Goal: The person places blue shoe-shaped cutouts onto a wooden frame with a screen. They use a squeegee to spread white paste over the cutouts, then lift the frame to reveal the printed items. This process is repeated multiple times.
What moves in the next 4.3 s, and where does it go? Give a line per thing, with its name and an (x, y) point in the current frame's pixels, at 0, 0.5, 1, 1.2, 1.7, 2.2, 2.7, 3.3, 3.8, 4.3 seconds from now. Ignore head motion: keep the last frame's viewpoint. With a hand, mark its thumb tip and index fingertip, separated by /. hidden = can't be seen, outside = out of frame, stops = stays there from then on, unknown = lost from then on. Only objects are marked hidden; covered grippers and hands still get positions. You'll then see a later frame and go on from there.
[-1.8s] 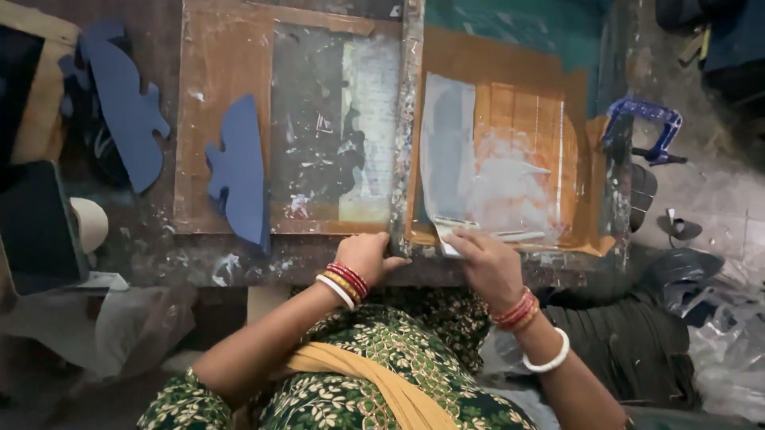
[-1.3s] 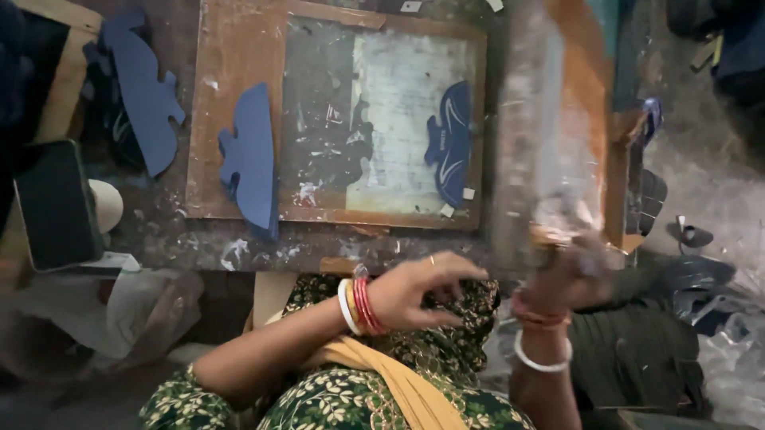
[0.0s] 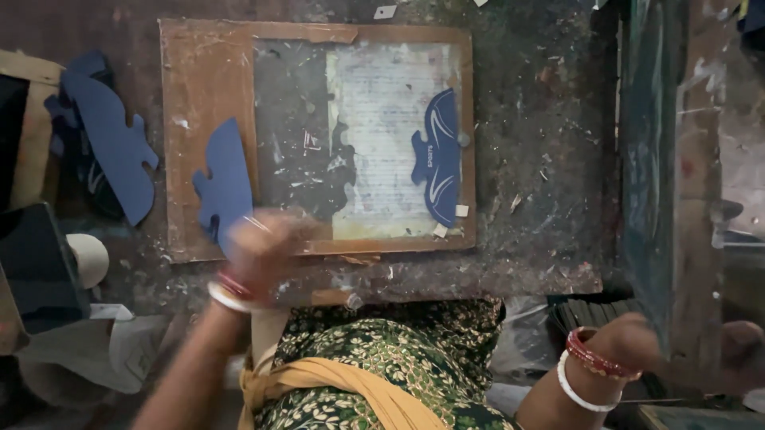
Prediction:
wooden screen printing frame: (675, 167) (670, 184) (674, 178) (675, 181) (674, 182) (677, 176) (693, 172) stops
left hand: (294, 230)/(303, 220) (181, 237)/(172, 223) (211, 264)/(175, 224) (211, 263)/(175, 222) (209, 264)/(176, 224) (196, 252)/(170, 219) (166, 99)/(161, 79) (172, 97)/(169, 76) stops
right hand: (697, 313)/(746, 328) (702, 323)/(749, 333) (695, 314)/(744, 322) (689, 311)/(745, 326) (689, 318)/(733, 336) (693, 326)/(743, 359) (715, 313)/(764, 330) (711, 324)/(758, 350) (717, 318)/outside (713, 313)/(760, 334)

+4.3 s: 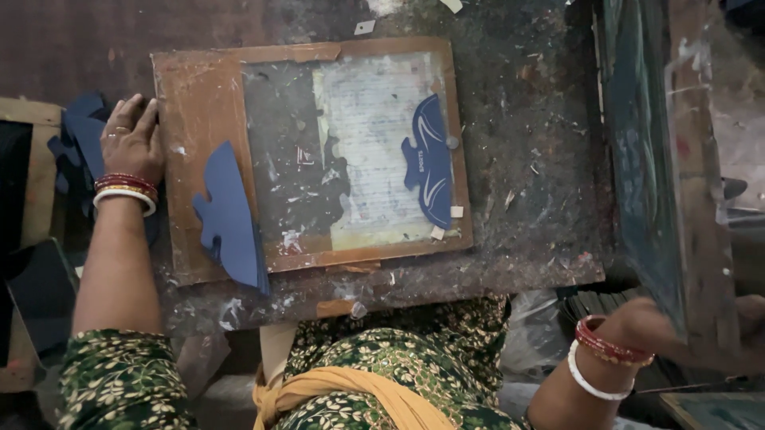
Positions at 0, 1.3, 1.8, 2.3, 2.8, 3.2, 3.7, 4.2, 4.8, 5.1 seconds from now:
wooden screen printing frame: (669, 161) (664, 147) (664, 142) (679, 106) (663, 88) (669, 98) (662, 129) (659, 128) (660, 134) (647, 122)
small squeegee: hidden (757, 231) (755, 241) hidden hidden hidden (751, 224) (754, 218) (741, 222) (717, 222)
blue shoe-shaped cutout: (430, 161) (430, 161) (426, 159) (387, 119) (138, 31) stops
blue shoe-shaped cutout: (231, 215) (231, 215) (231, 215) (231, 215) (221, 223) (212, 211) (349, 161) (419, 140) stops
left hand: (156, 126)/(153, 106) (458, 251)/(471, 230) (404, 178)/(406, 174) (367, 86)/(366, 76) (269, 285)/(255, 248) (232, 265)/(240, 251) (398, 214)/(395, 209) (428, 208)/(440, 201) (427, 215)/(442, 203) (424, 228)/(441, 214)
right hand: (706, 296)/(753, 313) (744, 279)/outside (751, 289)/outside (746, 273)/(764, 253) (720, 277)/(730, 258) (733, 279)/(751, 266) (704, 269)/(749, 270) (728, 264)/outside (739, 261)/(731, 263) (717, 251)/(722, 244)

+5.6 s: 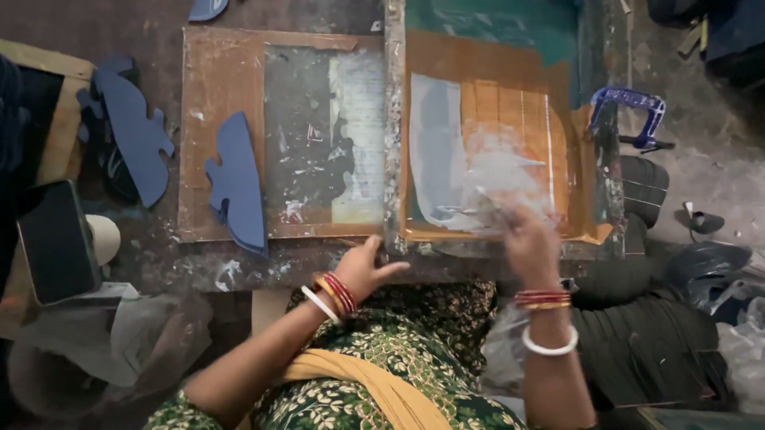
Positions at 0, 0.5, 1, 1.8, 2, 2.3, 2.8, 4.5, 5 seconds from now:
wooden screen printing frame: (500, 117) (501, 120) (498, 117) (622, 124) (632, 134) (646, 153) (643, 155) hidden hidden
small squeegee: (496, 208) (438, 112) (431, 223) (699, 229) (711, 239) hidden hidden hidden hidden
blue shoe-shaped cutout: hidden hidden hidden (426, 153) (426, 153) (426, 153) (426, 153) (385, 57) (179, 1)
left hand: (404, 262)/(380, 251) (406, 261)/(377, 258) (404, 268)/(377, 262) (383, 293)/(374, 290) (381, 292)/(367, 293) (379, 294)/(365, 293) (325, 274)/(308, 247) (357, 75)/(358, 69) (288, 244)/(275, 207)
right hand: (501, 218)/(504, 209) (439, 118)/(439, 110) (438, 238)/(421, 220) (688, 277)/(722, 272) (708, 288)/(732, 283) (714, 295)/(743, 293) (705, 288)/(743, 289) unknown

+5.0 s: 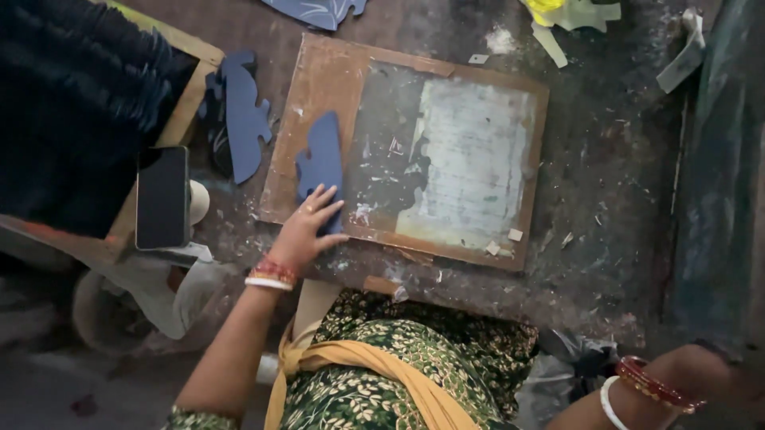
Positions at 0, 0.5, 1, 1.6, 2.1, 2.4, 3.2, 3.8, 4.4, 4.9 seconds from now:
wooden screen printing frame: hidden (732, 186) (721, 204) (724, 222) (732, 221) (706, 205) (567, 162) (574, 165) (564, 167) (602, 164)
small squeegee: hidden hidden outside outside outside (751, 291) (587, 262) (511, 129) (487, 255) (591, 260)
blue shoe-shaped cutout: (322, 165) (344, 141) (456, 165) (500, 164) (497, 175) (499, 176) hidden hidden hidden (492, 185)
left hand: (344, 240)/(341, 203) (335, 169)/(348, 171) (457, 232)/(460, 216) (483, 234)/(497, 225) (483, 240)/(495, 235) (483, 266)/(490, 263) (444, 279)/(426, 269) (447, 286)/(418, 271) (441, 284)/(417, 269) (494, 340)/(509, 296)

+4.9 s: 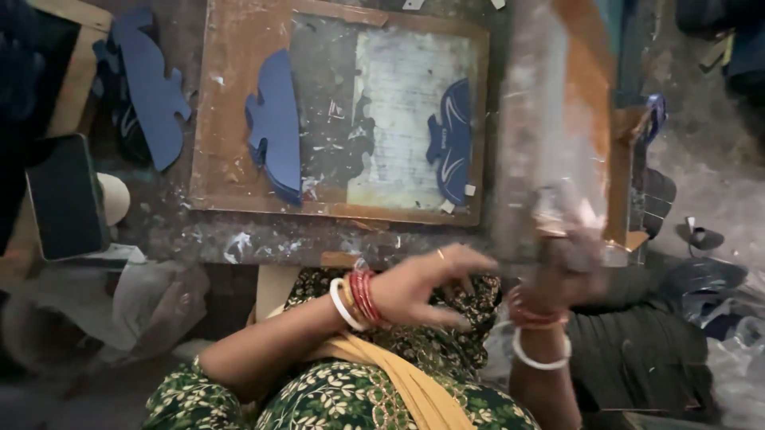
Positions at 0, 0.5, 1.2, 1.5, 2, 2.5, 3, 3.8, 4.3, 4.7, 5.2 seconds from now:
wooden screen printing frame: (564, 113) (682, 166) (674, 176) (676, 173) (673, 172) (675, 165) (680, 152) (691, 139) (693, 145) (695, 152) (693, 155)
small squeegee: (559, 215) hidden hidden hidden hidden hidden (742, 259) hidden hidden outside outside
blue shoe-shaped cutout: (276, 124) (276, 124) (276, 124) (276, 124) (276, 124) (276, 124) (276, 124) (285, 122) (358, 144) (466, 79) (461, 127)
left hand: (473, 312)/(483, 264) (370, 247)/(352, 258) (343, 257)/(337, 247) (341, 256)/(326, 230) (340, 256)/(326, 230) (341, 254)/(328, 227) (430, 130)/(423, 124) (304, 202)/(298, 181) (377, 207)/(374, 201) (465, 149)/(471, 139) (452, 210)/(462, 197)
right hand: (546, 231)/(554, 221) (697, 296)/(736, 310) (682, 304)/(727, 310) (686, 298)/(726, 306) (689, 307)/(732, 314) (690, 298)/(735, 308) (739, 296)/(740, 290) (718, 307)/(746, 300) unknown

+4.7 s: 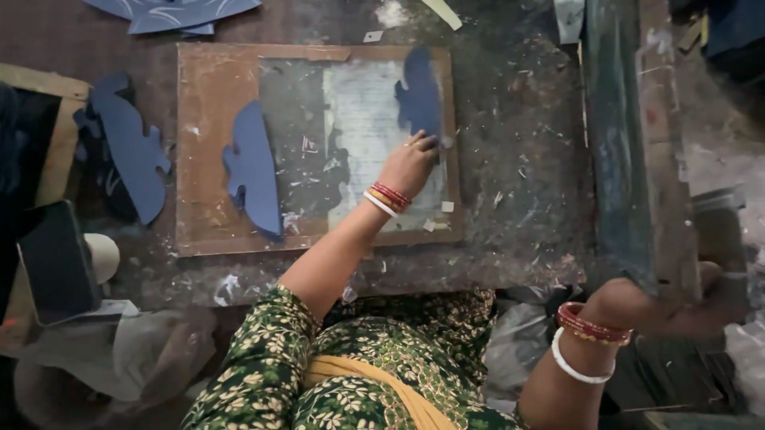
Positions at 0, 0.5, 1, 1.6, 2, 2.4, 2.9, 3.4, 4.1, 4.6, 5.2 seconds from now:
wooden screen printing frame: (639, 143) (634, 147) (606, 142) (485, 129) (488, 127) (482, 125) (491, 124) (633, 152) (639, 177) stops
small squeegee: (720, 229) (717, 230) (665, 224) (437, 233) (425, 103) (421, 194) (477, 242) hidden hidden hidden hidden
blue shoe-shaped cutout: (420, 98) (419, 145) (420, 154) hidden hidden hidden (411, 167) stops
left hand: (432, 164)/(437, 153) (426, 225)/(434, 211) (421, 249)/(439, 237) (399, 271)/(372, 269) (398, 274)/(372, 269) (397, 276)/(375, 268) (422, 297)/(418, 278) (328, 290)/(308, 304) (328, 295)/(315, 303) stops
right hand: (699, 286)/(725, 275) (707, 264)/(715, 265) (663, 257)/(665, 246) (450, 238)/(448, 223) (430, 115)/(424, 104) (432, 211)/(415, 193) (482, 249)/(482, 237) (677, 293)/(722, 300) (695, 321)/(722, 315) (699, 333)/(725, 317) (710, 343)/(737, 326)

